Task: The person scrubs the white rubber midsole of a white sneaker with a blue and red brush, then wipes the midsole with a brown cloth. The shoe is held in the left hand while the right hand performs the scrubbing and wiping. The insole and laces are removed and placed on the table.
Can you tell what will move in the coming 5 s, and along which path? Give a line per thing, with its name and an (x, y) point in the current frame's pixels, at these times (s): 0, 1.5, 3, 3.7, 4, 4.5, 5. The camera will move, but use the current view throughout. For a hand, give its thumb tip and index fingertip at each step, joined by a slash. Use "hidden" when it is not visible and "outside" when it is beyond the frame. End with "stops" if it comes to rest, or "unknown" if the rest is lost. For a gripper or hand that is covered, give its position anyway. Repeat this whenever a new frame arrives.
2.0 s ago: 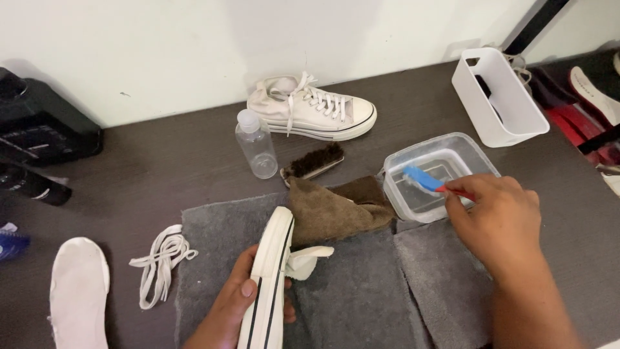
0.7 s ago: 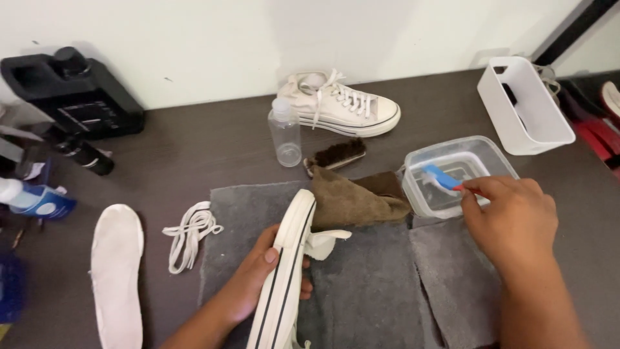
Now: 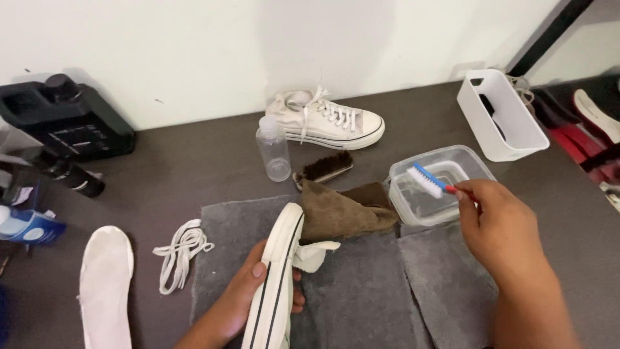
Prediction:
blue and red brush: (441, 185) (451, 189) (464, 187) (460, 190) (466, 189) (460, 189) (466, 188)
right hand: (464, 196)/(458, 191) (458, 208)/(467, 204) (453, 207)/(461, 212) (452, 212)/(470, 204) (458, 207)/(475, 201) (453, 210)/(473, 195) (460, 209)/(482, 181)

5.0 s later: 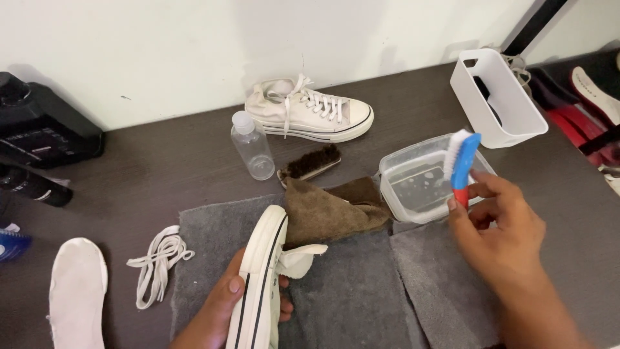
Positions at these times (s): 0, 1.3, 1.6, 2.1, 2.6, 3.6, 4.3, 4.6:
white sneaker without laces: (258, 293) (257, 297) (256, 298) (257, 299) (256, 298) (253, 299) (251, 311) (253, 312)
blue and red brush: (460, 181) (470, 176) (446, 184) (483, 175) (469, 178) (476, 180) (466, 181) (469, 182)
right hand: (454, 204)/(477, 174) (482, 198)/(497, 166) (459, 202)/(453, 171) (493, 195)/(497, 164) (486, 199)/(480, 170) (503, 185)/(502, 188) (495, 186)/(489, 186) (500, 184)/(495, 185)

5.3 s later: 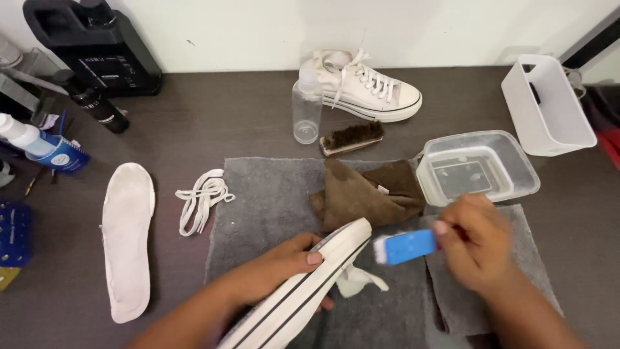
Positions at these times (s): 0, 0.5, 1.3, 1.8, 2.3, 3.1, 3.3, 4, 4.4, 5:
white sneaker without laces: (294, 299) (309, 292) (316, 290) (319, 287) (318, 289) stops
blue and red brush: (419, 242) (352, 211) (343, 224) (347, 203) (342, 219) (339, 251) (344, 222) (352, 216) (347, 236) (353, 215)
left hand: (322, 256)/(329, 256) (314, 234)/(334, 234) (320, 234)/(330, 254) (315, 232)/(331, 267) (314, 230)/(331, 261) (310, 232)/(323, 262) (310, 234)/(329, 259) (311, 237)/(333, 258) stops
right hand: (439, 224)/(443, 239) (346, 187)/(363, 186) (337, 194)/(348, 199) (347, 183)/(354, 185) (337, 191)/(346, 195) (331, 208)/(347, 217) (345, 190)/(355, 199) (355, 182)/(367, 192) (347, 196)/(353, 205) (360, 180)/(371, 190)

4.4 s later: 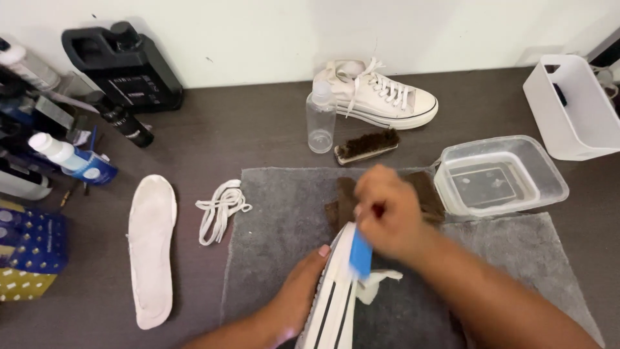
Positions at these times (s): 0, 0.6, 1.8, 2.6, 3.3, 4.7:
white sneaker without laces: (332, 302) (333, 304) (336, 311) (338, 317) (333, 321) (330, 324)
blue and red brush: (362, 247) (368, 226) (357, 277) (359, 299) (354, 316) (343, 327)
left hand: (325, 247)/(343, 267) (325, 249)/(345, 269) (329, 252)/(342, 275) (333, 257)/(338, 280) (331, 254)/(341, 277) (334, 257)/(335, 283)
right hand: (362, 206)/(368, 215) (374, 190)/(385, 201) (348, 231)/(365, 239) (357, 244)/(363, 252) (339, 256)/(359, 262) (334, 278)/(343, 287)

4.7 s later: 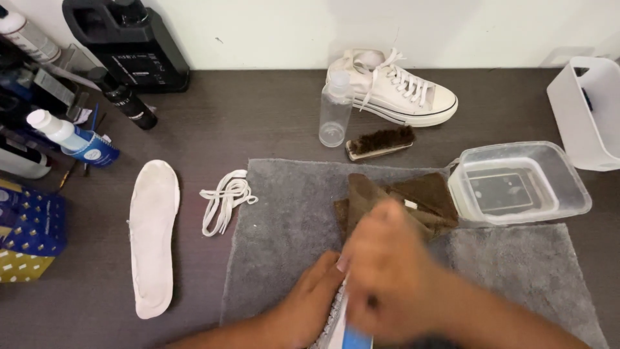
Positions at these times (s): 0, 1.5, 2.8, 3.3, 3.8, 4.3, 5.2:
white sneaker without laces: (336, 325) (344, 311) (350, 303) (343, 311) (346, 307) (344, 304) (347, 310)
blue and red brush: (357, 337) (374, 292) (389, 240) (372, 319) (386, 246) (378, 275) (377, 268)
right hand: (349, 284)/(358, 294) (366, 237)/(384, 246) (380, 198)/(394, 213) (361, 264)/(382, 267) (389, 199)/(397, 213) (382, 219)/(390, 235) (364, 219)/(390, 239)

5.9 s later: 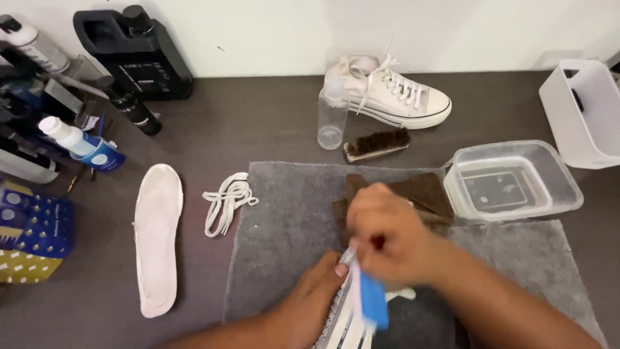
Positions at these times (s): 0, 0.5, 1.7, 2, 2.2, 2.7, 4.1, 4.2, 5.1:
blue and red brush: (373, 292) (380, 227) (374, 264) (379, 248) (360, 330) (370, 255) (377, 248) (380, 226) (370, 263)
right hand: (350, 243)/(374, 249) (372, 192)/(393, 201) (366, 215)/(382, 226) (375, 205)/(395, 215) (343, 274)/(364, 277) (367, 207)/(393, 225) (366, 207)/(379, 220) (373, 192)/(393, 203) (356, 217)/(380, 229)

